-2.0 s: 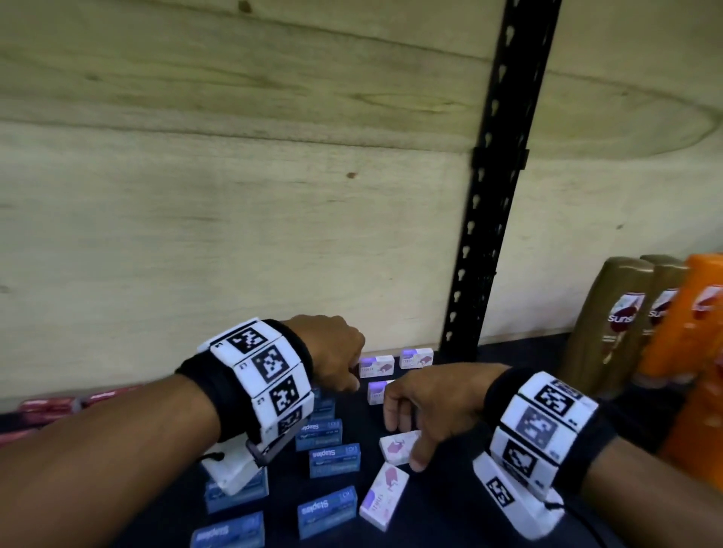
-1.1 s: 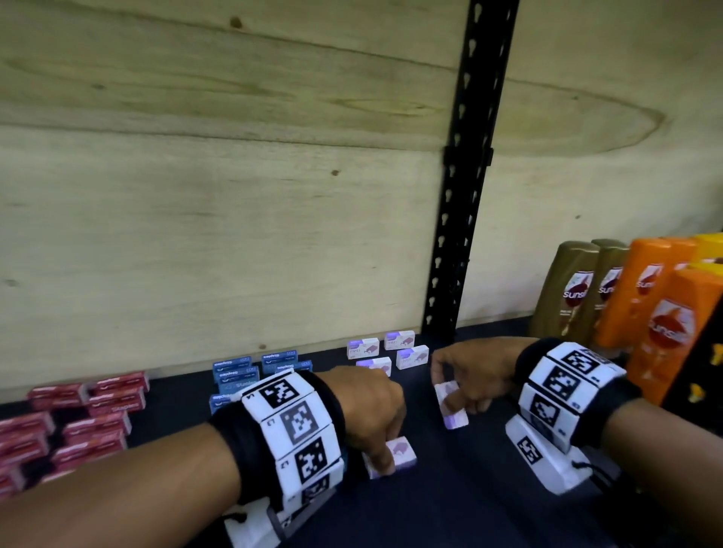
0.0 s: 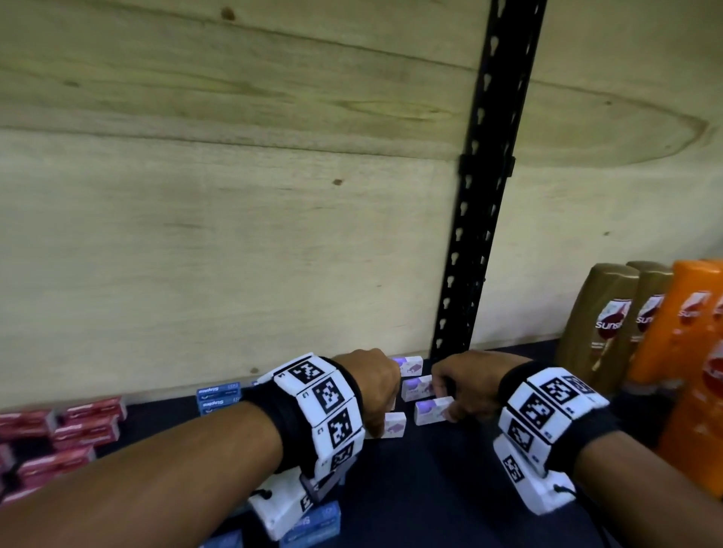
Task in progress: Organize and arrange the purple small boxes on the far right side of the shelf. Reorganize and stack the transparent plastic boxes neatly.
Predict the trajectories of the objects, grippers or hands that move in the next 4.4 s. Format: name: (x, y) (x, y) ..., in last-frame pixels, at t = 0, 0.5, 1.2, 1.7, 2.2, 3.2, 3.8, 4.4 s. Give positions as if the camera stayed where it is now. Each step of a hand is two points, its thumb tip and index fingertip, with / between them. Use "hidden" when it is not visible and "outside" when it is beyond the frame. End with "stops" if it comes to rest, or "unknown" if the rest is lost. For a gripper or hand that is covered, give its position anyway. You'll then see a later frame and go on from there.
small purple and white box: (391, 425) (391, 423) (374, 437) hidden hidden hidden hidden hidden
left hand: (378, 429)/(381, 406) (376, 435)/(374, 401) (221, 416)/(200, 386) outside unknown
right hand: (446, 413)/(440, 393) (451, 420)/(439, 386) (295, 407)/(303, 371) outside unknown

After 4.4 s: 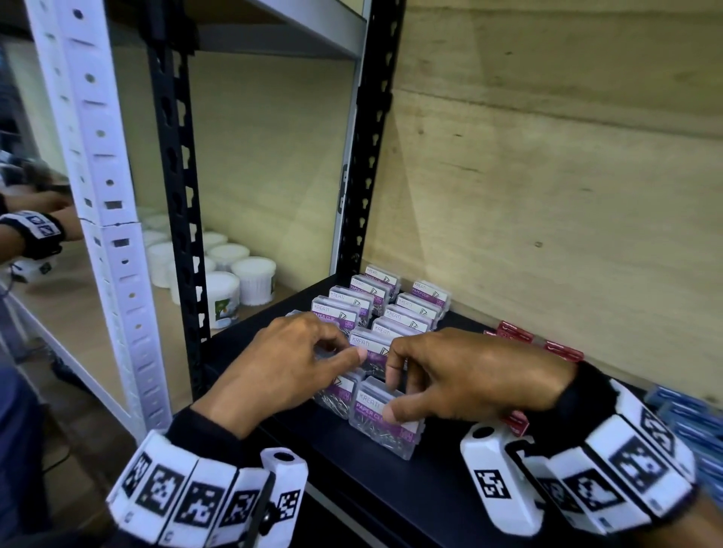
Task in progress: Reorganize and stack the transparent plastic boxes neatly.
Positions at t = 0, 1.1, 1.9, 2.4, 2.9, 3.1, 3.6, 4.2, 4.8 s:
clear plastic paper clip box: hidden (339, 344) (356, 367) (347, 357) stops
clear plastic paper clip box: (371, 348) (384, 364) (399, 388) stops
clear plastic paper clip box: (334, 313) (334, 313) (334, 313) (340, 321) (334, 323) (337, 323) (350, 335) (350, 348) (352, 350)
clear plastic paper clip box: (393, 329) (393, 329) (393, 329) (403, 340) (400, 342) (401, 344) (417, 362) (415, 369) (412, 370)
left hand: (369, 350)/(353, 358) (358, 331)/(356, 326) (374, 351)/(369, 350) (368, 308)/(363, 309) (351, 297)/(342, 301) (355, 298)/(348, 297) (366, 314)/(369, 316) (373, 326)/(375, 337) (376, 332)/(375, 343)
right hand: (375, 412)/(384, 389) (384, 364)/(368, 343) (401, 392)/(381, 369) (401, 333)/(392, 320) (406, 343)/(396, 324) (407, 345)/(395, 326) (421, 361)/(406, 345) (419, 379)/(401, 360) (415, 378)/(399, 361)

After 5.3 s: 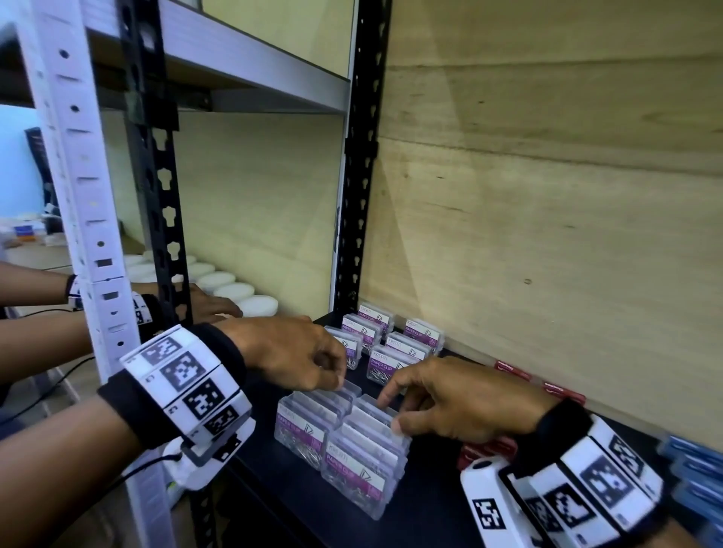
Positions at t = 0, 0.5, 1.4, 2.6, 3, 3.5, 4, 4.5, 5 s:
clear plastic paper clip box: (345, 346) (345, 346) (339, 349) (344, 377) stops
clear plastic paper clip box: (390, 365) (390, 365) (393, 371) (391, 402) (392, 405) stops
clear plastic paper clip box: (361, 330) (361, 330) (361, 330) (361, 330) (361, 330) (361, 330) (361, 336) (362, 350) (360, 366)
clear plastic paper clip box: (408, 347) (408, 347) (408, 347) (408, 347) (408, 347) (408, 347) (405, 352) (406, 368) (405, 386)
left hand: (349, 388)/(346, 391) (342, 386)/(349, 386) (333, 330)/(352, 326) (344, 361)/(362, 364) (343, 366)/(363, 370) (357, 341)/(367, 341) (363, 322)/(373, 320) (366, 333)/(376, 333) (362, 350)/(377, 353)
right hand: (385, 425)/(371, 405) (381, 415)/(372, 398) (404, 366)/(396, 348) (402, 401)/(394, 382) (402, 411)/(395, 392) (412, 368)/(410, 359) (411, 348)/(411, 339) (411, 365)/(408, 349) (410, 389)/(405, 372)

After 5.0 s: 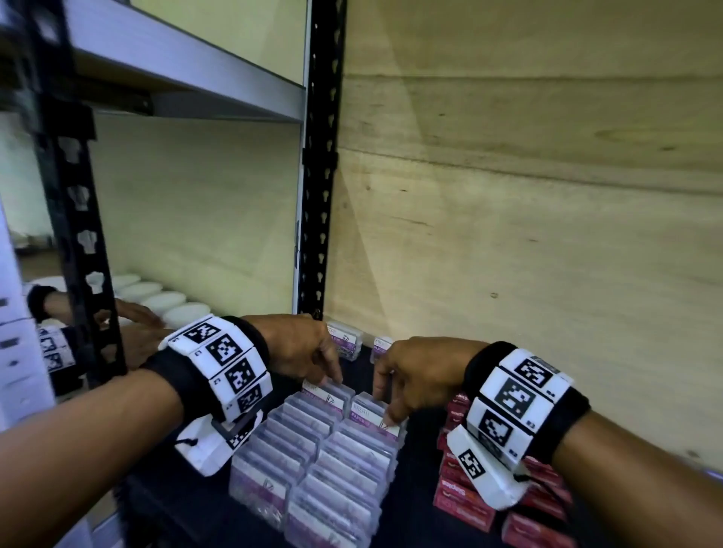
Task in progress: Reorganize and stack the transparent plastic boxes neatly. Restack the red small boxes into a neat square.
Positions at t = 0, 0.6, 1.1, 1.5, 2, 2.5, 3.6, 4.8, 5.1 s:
clear plastic paper clip box: (343, 340) (343, 340) (343, 340) (342, 340) (342, 342) (345, 354) (336, 388) hidden hidden
clear plastic paper clip box: (382, 348) (382, 348) (382, 348) (391, 354) (391, 353) (390, 364) (387, 405) hidden hidden
left hand: (328, 379)/(345, 380) (325, 387)/(341, 392) (334, 385)/(341, 391) (340, 329)/(340, 324) (348, 324)/(349, 325) (352, 336)/(356, 335) (346, 383)/(347, 382) (466, 496)/(470, 463) (467, 510)/(475, 484)
right hand: (382, 422)/(376, 401) (382, 430)/(374, 413) (381, 430)/(374, 416) (393, 347)/(393, 335) (391, 348)/(391, 335) (394, 364)/(391, 347) (389, 412)/(383, 396) (546, 539)/(527, 501) outside/(535, 525)

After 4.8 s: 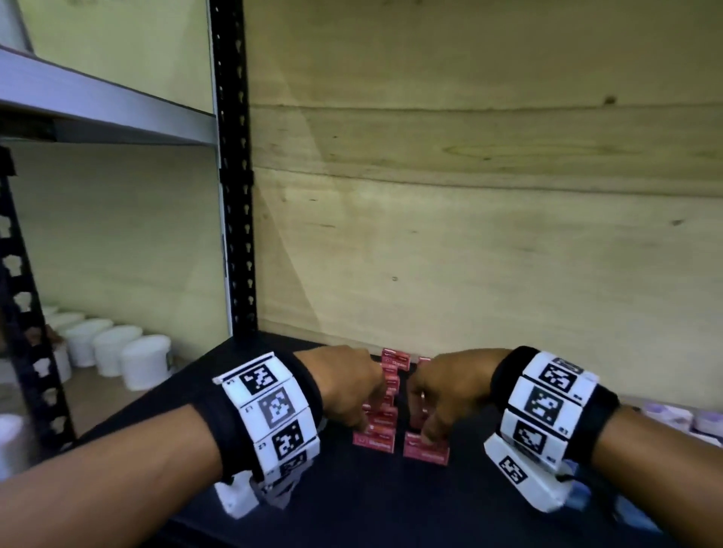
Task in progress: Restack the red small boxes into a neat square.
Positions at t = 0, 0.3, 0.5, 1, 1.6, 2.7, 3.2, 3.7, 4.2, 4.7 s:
small red staples box: (374, 438) (379, 440) (381, 448) (381, 494) (377, 495) (376, 502) stops
small red staples box: (426, 449) (427, 452) (442, 468) (438, 527) (429, 515) (429, 519) stops
small red staples box: (382, 416) (382, 416) (382, 416) (382, 416) (382, 416) (382, 416) (382, 416) (382, 416) (379, 416) (366, 428)
small red staples box: hidden hidden (430, 426) (430, 426) (430, 426) (430, 426) (430, 426) (430, 426) (429, 420) (434, 440)
left hand: (369, 424)/(374, 403) (372, 436)/(381, 419) (377, 438)/(383, 431) (379, 491)/(400, 472) (368, 496)/(384, 475) (367, 500)/(385, 478) (387, 508)/(392, 441) (388, 400)/(388, 386) (378, 406)/(381, 395) (366, 418)/(368, 409)
right hand: (425, 441)/(416, 422) (442, 449)/(424, 439) (453, 465)/(441, 459) (445, 522)/(428, 500) (437, 525)/(421, 504) (434, 532)/(423, 507) outside/(444, 500) (445, 409)/(447, 391) (444, 418)/(441, 404) (448, 436)/(449, 430)

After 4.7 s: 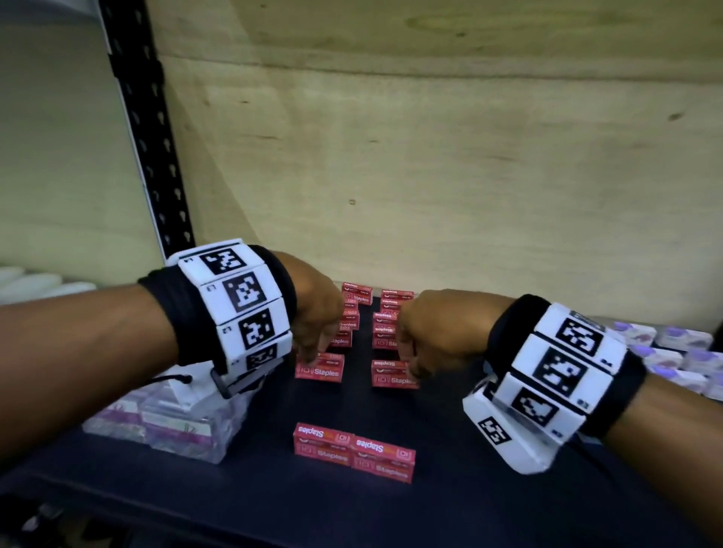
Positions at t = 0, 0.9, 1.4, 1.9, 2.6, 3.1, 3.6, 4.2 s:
small red staples box: (320, 367) (298, 425) (310, 425) (329, 426) (333, 426) (326, 425) stops
small red staples box: (394, 374) (404, 444) (403, 444) (387, 438) stops
left hand: (317, 357)/(322, 347) (301, 422)/(300, 416) (294, 472)/(326, 420) (326, 458)/(343, 423) (326, 462)/(351, 424) (322, 349)/(332, 323) (322, 323)/(327, 315) (316, 336)/(330, 326)
right hand: (409, 370)/(411, 363) (410, 459)/(427, 442) (384, 498)/(389, 440) (374, 479)/(381, 438) (371, 478)/(377, 437) (397, 346)/(402, 329) (400, 336)/(401, 322) (402, 345)/(401, 330)

